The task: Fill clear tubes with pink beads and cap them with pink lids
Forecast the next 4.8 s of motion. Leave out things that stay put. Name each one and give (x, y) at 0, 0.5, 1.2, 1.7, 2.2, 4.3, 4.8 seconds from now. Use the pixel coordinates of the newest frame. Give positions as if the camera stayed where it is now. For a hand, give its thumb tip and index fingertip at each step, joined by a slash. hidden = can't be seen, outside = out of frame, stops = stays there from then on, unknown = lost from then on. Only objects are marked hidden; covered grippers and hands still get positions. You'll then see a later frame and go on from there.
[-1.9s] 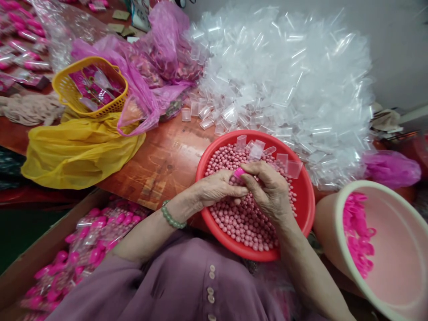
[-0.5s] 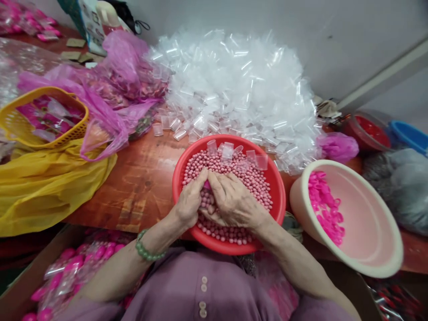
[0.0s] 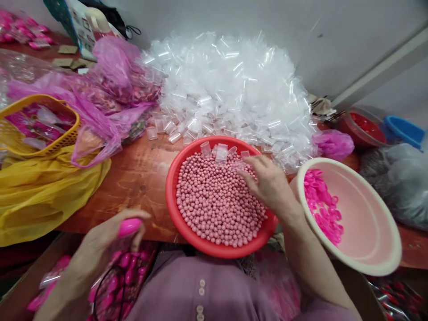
clear plastic tube: (253, 165) (251, 167) (235, 189) (220, 191) (220, 184) (211, 175) (212, 176)
right hand: (236, 174)/(238, 163) (248, 167)/(250, 164) (238, 193)/(238, 193) (217, 197)/(218, 195) (219, 195)/(214, 186) (301, 171)/(299, 173) unknown

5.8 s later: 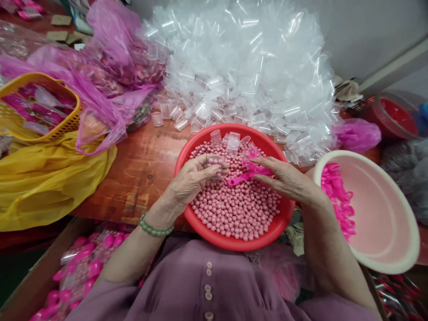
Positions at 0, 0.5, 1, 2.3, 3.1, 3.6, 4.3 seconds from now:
clear plastic tube: (215, 166) (214, 169) (207, 172) (214, 177) (211, 179) (206, 182) (214, 187)
pink lid: hidden (235, 170) (226, 176) (247, 162) (216, 172) (210, 173) (217, 173)
bunch of pink lids: (246, 171) (244, 172) (246, 167) (233, 179) (247, 157) stops
left hand: (224, 168)/(224, 160) (229, 174)/(224, 163) (226, 174)/(222, 167) (231, 182)/(233, 172) (233, 188)/(221, 191) (226, 186)/(215, 191) (233, 182)/(226, 190)
right hand: (254, 174)/(248, 161) (245, 172)/(249, 163) (231, 184)/(227, 176) (246, 163)/(239, 151) (221, 171)/(211, 166) (216, 178)/(206, 164) (210, 196)/(209, 159)

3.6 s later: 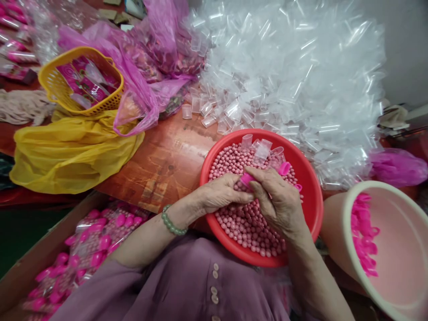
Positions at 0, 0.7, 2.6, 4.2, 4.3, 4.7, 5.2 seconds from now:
clear plastic tube: (239, 187) (250, 195) hidden hidden hidden hidden hidden
pink lid: (246, 179) (255, 181) (143, 239) hidden hidden hidden hidden
clear plastic tube: hidden hidden (268, 152) (242, 190) (243, 188) (248, 182) (249, 186)
left hand: (267, 198)/(246, 198) (282, 197)/(261, 201) (143, 224)/(149, 231) (246, 194)/(245, 192) (248, 193)/(247, 191) (254, 192)/(250, 191) (256, 199)/(261, 184)
right hand: (252, 186)/(243, 168) (239, 202)/(251, 165) (267, 167)/(262, 160) (233, 179)/(239, 183) (237, 173)/(244, 181) (255, 167)/(244, 169) (259, 197)/(250, 182)

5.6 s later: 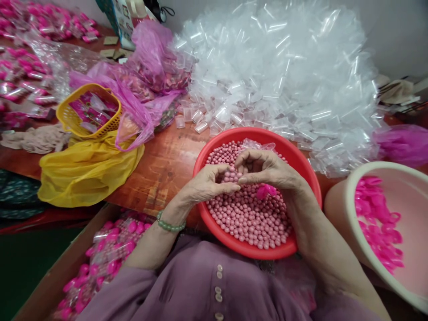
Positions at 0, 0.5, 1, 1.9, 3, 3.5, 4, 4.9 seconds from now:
bunch of pink lids: (266, 190) (266, 190) (266, 190) (266, 190) (266, 190) (266, 190) (266, 178) (267, 175)
clear plastic tube: (231, 176) (232, 179) (229, 176) (228, 175) (231, 173) (230, 179) (233, 185) (245, 196)
left hand: (243, 190)/(238, 182) (242, 194)/(244, 181) (243, 186)/(236, 183) (243, 186)/(236, 178) (246, 185)/(241, 176) (240, 185)/(238, 174) (252, 195)/(247, 188) (261, 207)/(264, 202)
right hand: (239, 181)/(238, 170) (236, 184)/(235, 176) (234, 180)/(243, 175) (234, 159)/(240, 161) (234, 165)/(238, 166) (270, 174)/(266, 171) (258, 193)/(256, 188) (256, 190)/(252, 181)

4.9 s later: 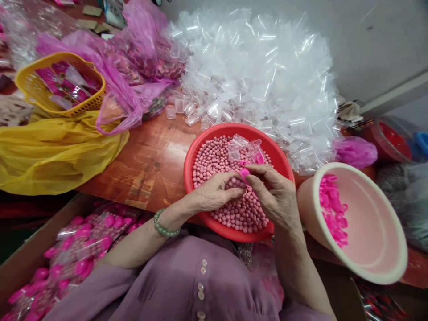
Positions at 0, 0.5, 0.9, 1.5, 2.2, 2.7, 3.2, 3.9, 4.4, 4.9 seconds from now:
clear plastic tube: (235, 184) (230, 181) (226, 181) (222, 184) (223, 184) (221, 183) (219, 183) (227, 186) hidden hidden
pink lid: (245, 174) (236, 174) (231, 173) (232, 172) (228, 168) (224, 169) (222, 168) (227, 172) hidden hidden
left hand: (249, 192)/(252, 189) (250, 187)/(240, 191) (246, 181)/(241, 187) (228, 159)/(237, 180) (220, 155)/(240, 175) (221, 153)/(244, 175) (220, 150)/(240, 167) (227, 161)/(233, 174) unknown
right hand: (246, 176)/(243, 168) (240, 179)/(233, 172) (227, 191)/(227, 170) (231, 180)/(235, 160) (214, 195)/(224, 157) (214, 188)/(221, 159) (213, 187)/(223, 156) (218, 194)/(226, 158) (246, 169)/(245, 158) (228, 155)/(237, 147)

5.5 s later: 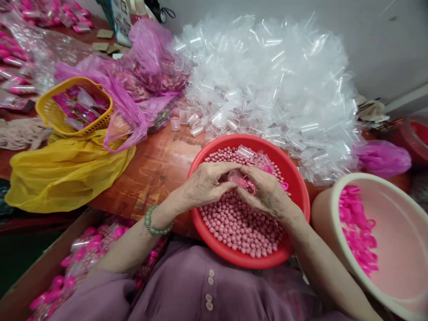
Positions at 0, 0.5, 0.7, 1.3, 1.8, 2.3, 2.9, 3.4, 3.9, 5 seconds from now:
clear plastic tube: (235, 178) (229, 180) (233, 183) (228, 180) (233, 187) (238, 194) (240, 186) (233, 178) (231, 181) (220, 173)
clear plastic tube: (246, 185) (247, 181) (248, 182) (260, 196) (245, 193) (253, 198) (244, 197) hidden hidden hidden
left hand: (235, 182)/(244, 169) (229, 184)/(233, 171) (235, 186)/(240, 173) (227, 180)/(226, 175) (223, 186)/(221, 189) (236, 203)/(242, 195) (242, 198)/(244, 193) (241, 185)/(242, 182) (240, 194)/(247, 179) (232, 174)/(231, 171)
right hand: (237, 187)/(232, 168) (242, 190)/(242, 174) (242, 192)/(243, 173) (259, 197)/(255, 183) (249, 205)/(243, 204) (253, 205)/(249, 191) (246, 211)/(242, 206) (246, 207)/(240, 192) (238, 185)/(237, 170) (254, 177)/(255, 173)

